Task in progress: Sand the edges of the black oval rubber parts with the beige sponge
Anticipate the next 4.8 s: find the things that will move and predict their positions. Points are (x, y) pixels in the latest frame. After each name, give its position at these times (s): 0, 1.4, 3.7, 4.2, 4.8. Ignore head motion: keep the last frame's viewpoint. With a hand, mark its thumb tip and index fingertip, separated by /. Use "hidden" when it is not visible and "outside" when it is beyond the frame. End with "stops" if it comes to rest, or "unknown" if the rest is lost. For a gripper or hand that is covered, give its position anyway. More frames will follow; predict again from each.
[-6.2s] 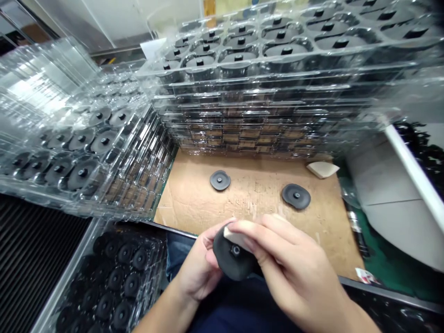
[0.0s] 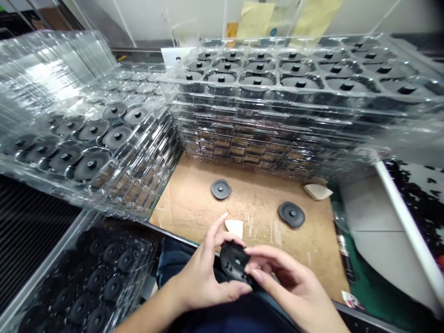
black oval rubber part: (237, 263) (219, 252) hidden hidden hidden
left hand: (244, 289)/(224, 215) (209, 239)/(205, 259) unknown

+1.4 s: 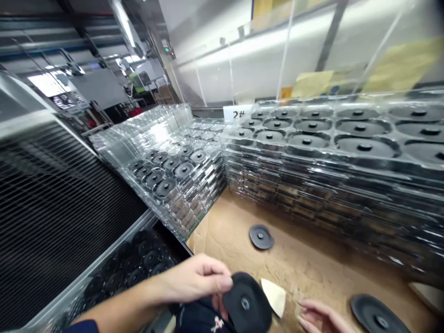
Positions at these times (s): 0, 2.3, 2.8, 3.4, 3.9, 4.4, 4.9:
black oval rubber part: hidden hidden hidden (253, 324) (236, 257) (240, 261) (240, 260)
beige wedge sponge: (274, 297) (274, 297) (274, 297) (274, 297) (262, 290) (251, 267) (248, 274)

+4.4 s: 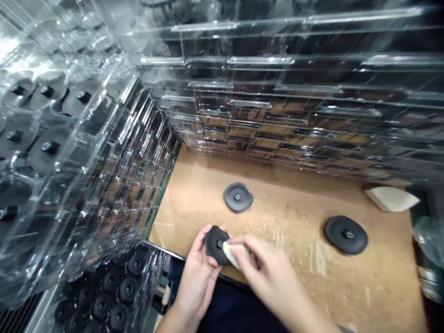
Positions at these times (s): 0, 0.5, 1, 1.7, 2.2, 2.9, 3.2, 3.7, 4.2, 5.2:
black oval rubber part: (219, 245) (218, 243) (218, 245) (219, 248) (220, 246) (257, 329) outside outside outside outside
beige wedge sponge: (234, 254) (232, 265) (230, 274) (248, 272) (280, 301) outside outside outside (305, 290) hidden
left hand: (216, 253)/(209, 228) (217, 254)/(209, 228) (218, 253)/(209, 228) (213, 258)/(209, 226) (213, 256)/(208, 220) outside/(272, 283) outside/(282, 300) unknown
right hand: (235, 250)/(227, 251) (234, 252)/(227, 254) (237, 254)/(226, 253) (247, 265)/(236, 264) (279, 288)/(265, 281) outside outside outside/(336, 316) (301, 299)/(295, 270) unknown

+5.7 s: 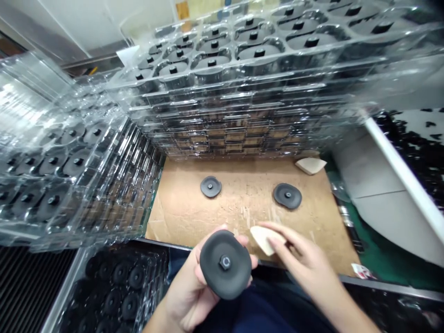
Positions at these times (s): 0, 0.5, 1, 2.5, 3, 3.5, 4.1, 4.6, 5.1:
black oval rubber part: (225, 265) (226, 261) (227, 257) (241, 287) (250, 304) (233, 275) (235, 261) (226, 256) (234, 276)
beige wedge sponge: (266, 239) (273, 243) (283, 251) (249, 238) (240, 263) (221, 314) (260, 232) (216, 247) (217, 259)
right hand: (269, 243)/(258, 232) (250, 267)/(221, 252) (283, 247)/(267, 226) (256, 237)/(240, 230) (253, 304)/(236, 314) (239, 320)/(229, 323) (261, 235)/(250, 226) (239, 260)/(219, 242) (239, 256)/(213, 258)

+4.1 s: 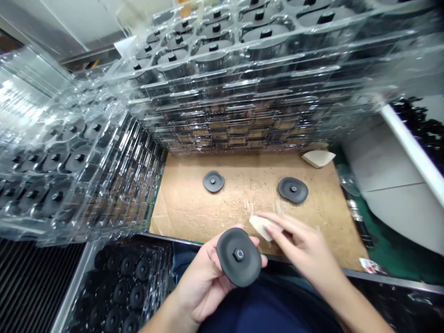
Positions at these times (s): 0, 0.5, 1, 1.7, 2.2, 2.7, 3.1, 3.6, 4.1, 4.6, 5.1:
black oval rubber part: (239, 256) (229, 251) (238, 271) (259, 268) (275, 265) (251, 247) (234, 247) (225, 246) (224, 235) (234, 224) (230, 251)
beige wedge sponge: (264, 227) (219, 242) (220, 255) (223, 278) (258, 223) (238, 212) (222, 219) (254, 216) (266, 232) (221, 238) (228, 245)
left hand: (231, 251)/(242, 232) (236, 261)/(233, 228) (244, 264)/(246, 240) unknown
right hand: (265, 230)/(253, 221) (243, 255)/(222, 238) (243, 252)/(216, 254) (279, 300)/(236, 281) (264, 221)/(249, 214) (243, 208)/(234, 202) (231, 221)/(219, 211) (259, 215)/(251, 207) (269, 230)/(261, 222) (242, 244)/(224, 229) (238, 252)/(218, 239)

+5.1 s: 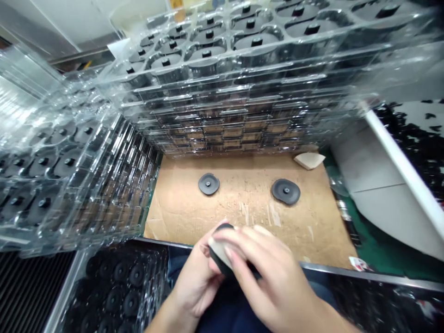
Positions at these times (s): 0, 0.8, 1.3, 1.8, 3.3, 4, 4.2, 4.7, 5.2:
black oval rubber part: (224, 256) (229, 268) (237, 280) (231, 263) (232, 269) (235, 322) outside outside outside
beige wedge sponge: (221, 251) (250, 250) (238, 243) (218, 233) (249, 256) (252, 306) (256, 310) hidden outside
left hand: (228, 263)/(226, 228) (207, 278)/(230, 239) (218, 283)/(229, 247) (225, 278)/(231, 238) (228, 282)/(235, 234) outside/(233, 272) outside/(226, 327) outside unknown
right hand: (231, 257)/(211, 245) (256, 242)/(246, 238) (235, 256)/(212, 261) (242, 240)/(215, 242) (267, 270)/(248, 243) outside/(238, 315) (273, 320)/(240, 300) unknown

